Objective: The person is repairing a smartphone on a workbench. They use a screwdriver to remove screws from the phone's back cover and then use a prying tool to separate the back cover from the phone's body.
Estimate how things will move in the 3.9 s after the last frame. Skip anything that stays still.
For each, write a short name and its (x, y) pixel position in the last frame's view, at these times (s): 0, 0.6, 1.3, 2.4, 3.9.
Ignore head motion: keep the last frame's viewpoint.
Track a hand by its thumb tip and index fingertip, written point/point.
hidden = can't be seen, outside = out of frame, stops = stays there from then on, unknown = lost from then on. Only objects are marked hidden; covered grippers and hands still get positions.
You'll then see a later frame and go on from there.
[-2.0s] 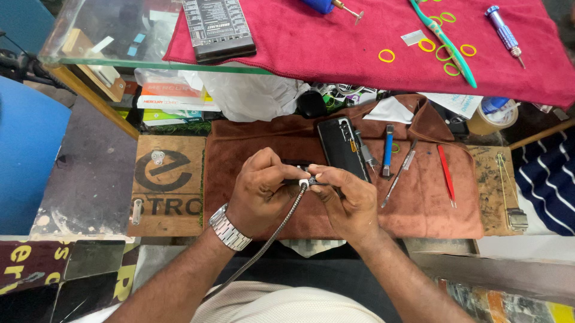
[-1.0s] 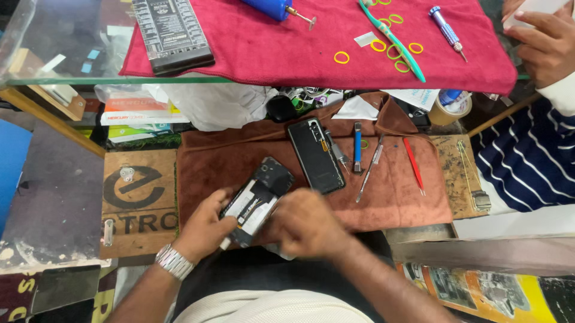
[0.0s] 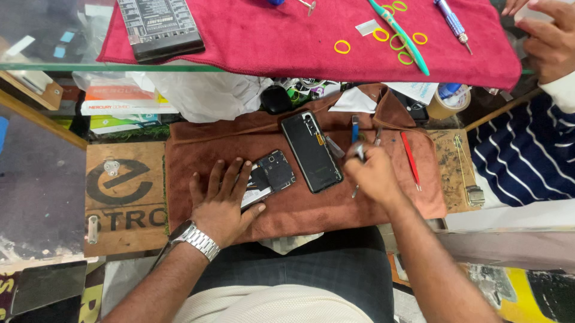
opened smartphone with exposed battery: (257, 180) (257, 180) (248, 182) stops
gray precision screwdriver: (358, 156) (325, 170) (275, 200) (321, 200) (297, 178)
left hand: (263, 207)/(249, 161) (263, 209)/(244, 164) (259, 212)/(264, 180) (261, 213)/(263, 182) (267, 190)/(266, 185)
right hand: (348, 162)/(345, 162) (326, 175)/(332, 167) (279, 199)/(275, 191) (338, 183)/(316, 187) (298, 179)/(310, 168)

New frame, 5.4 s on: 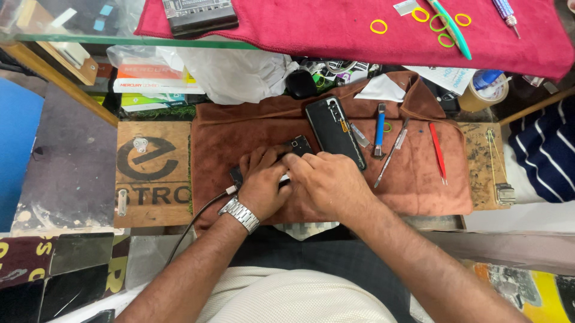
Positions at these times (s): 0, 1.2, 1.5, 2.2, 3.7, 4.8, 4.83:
black phone back cover: (335, 134) (335, 134) (335, 134) (335, 134) (240, 127) (231, 138) (230, 137)
left hand: (291, 186)/(293, 166) (296, 186)/(294, 166) (295, 187)/(294, 169) (294, 187)/(293, 157) (208, 133)/(199, 106) (200, 152)/(180, 121) (201, 152)/(181, 123)
right hand: (299, 182)/(290, 159) (301, 185)/(298, 170) (299, 182)/(294, 160) (296, 184)/(291, 146) (310, 192)/(298, 176) (307, 183)/(298, 179) (307, 184)/(298, 179)

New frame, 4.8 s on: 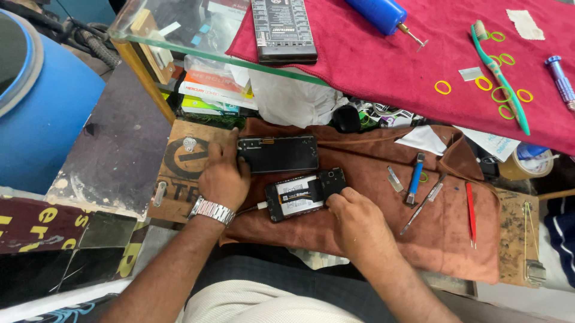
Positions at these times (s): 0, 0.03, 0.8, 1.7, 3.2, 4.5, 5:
gray precision screwdriver: hidden hidden hidden (353, 228) (361, 164) hidden hidden
left hand: (243, 161)/(233, 129) (244, 160)/(234, 131) (302, 148)/(305, 146) (325, 220)/(321, 217) (339, 177)/(338, 165) (336, 210)/(326, 167) (320, 181)/(315, 171)
right hand: (340, 213)/(332, 206) (340, 213)/(332, 207) (339, 217)/(335, 213) (358, 230)/(358, 225) (365, 171)/(362, 162) (345, 168)/(342, 143) (344, 177)/(354, 176)

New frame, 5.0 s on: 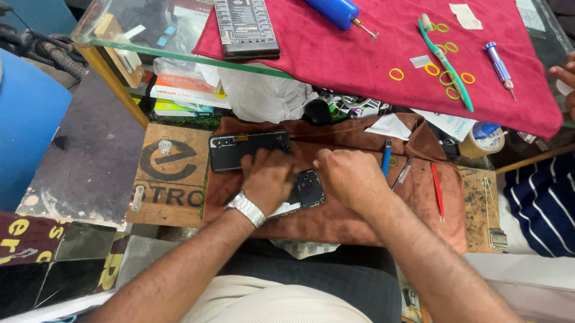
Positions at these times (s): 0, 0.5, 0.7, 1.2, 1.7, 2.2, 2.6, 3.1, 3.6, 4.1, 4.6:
left hand: (298, 174)/(293, 166) (276, 143)/(277, 135) (276, 143)/(277, 137) (276, 147)/(275, 140) (280, 147)/(274, 136) (278, 148)/(276, 138) (277, 144)/(272, 136) (278, 148)/(272, 140) (278, 151)/(279, 145) (288, 182)/(285, 175) (284, 183)/(284, 181)
right hand: (320, 167)/(329, 166) (321, 171)/(320, 157) (321, 171)/(320, 151) (318, 167)/(321, 158) (326, 171)/(316, 145) (319, 168)/(321, 160) (320, 171)/(323, 162) (322, 171)/(320, 165) (320, 169)/(325, 161) (325, 170)/(317, 160) (318, 166)/(318, 163)

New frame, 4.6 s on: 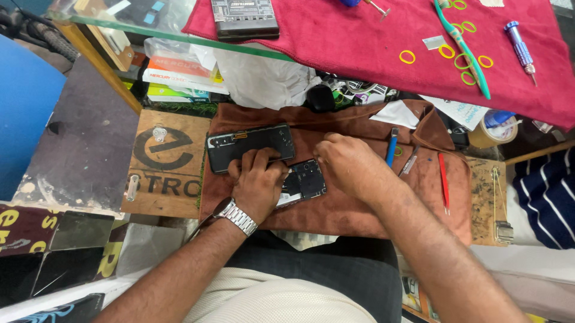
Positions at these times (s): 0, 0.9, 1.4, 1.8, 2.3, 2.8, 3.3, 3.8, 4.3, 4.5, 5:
gray precision screwdriver: (319, 163) (314, 171) (310, 172) (309, 170) (303, 167) (303, 168) hidden hidden hidden hidden hidden
left hand: (285, 176)/(284, 174) (286, 183)/(287, 177) (287, 183)/(287, 178) (287, 182)/(287, 178) (289, 185)/(291, 170) (292, 186)/(292, 168) (276, 162)/(270, 155) (272, 156)/(272, 152) (270, 152)/(271, 149) (281, 171)/(277, 161) (297, 187)/(293, 181)
right hand: (320, 160)/(320, 156) (316, 167)/(318, 158) (310, 168)/(311, 160) (310, 167)/(310, 157) (310, 169)/(300, 160) (318, 177)/(298, 164) (298, 165)/(294, 158) (303, 167)/(298, 158) (297, 162)/(296, 159) (294, 166)/(282, 143) (300, 164)/(302, 162)

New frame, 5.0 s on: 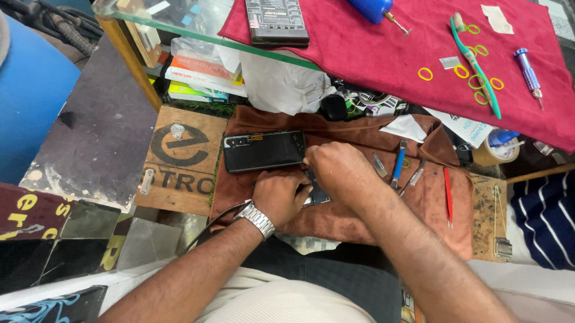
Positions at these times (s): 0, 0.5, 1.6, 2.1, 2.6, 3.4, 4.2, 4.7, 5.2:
gray precision screwdriver: hidden hidden hidden hidden hidden (348, 193) (350, 204) (346, 202) (333, 201)
left hand: (310, 191)/(307, 184) (309, 187)/(306, 181) (306, 187)/(302, 177) (306, 188)/(303, 179) (307, 188)/(302, 180) (317, 191)/(316, 188) (327, 204)/(324, 201) (326, 211)/(330, 198) (328, 210)/(330, 195)
right hand: (316, 168)/(317, 166) (316, 169)/(302, 153) (305, 167)/(314, 165) (312, 177)/(303, 163) (312, 174)/(309, 166) (346, 190)/(348, 187) (357, 211)/(348, 199) (351, 208)/(349, 199) (343, 208)/(341, 196)

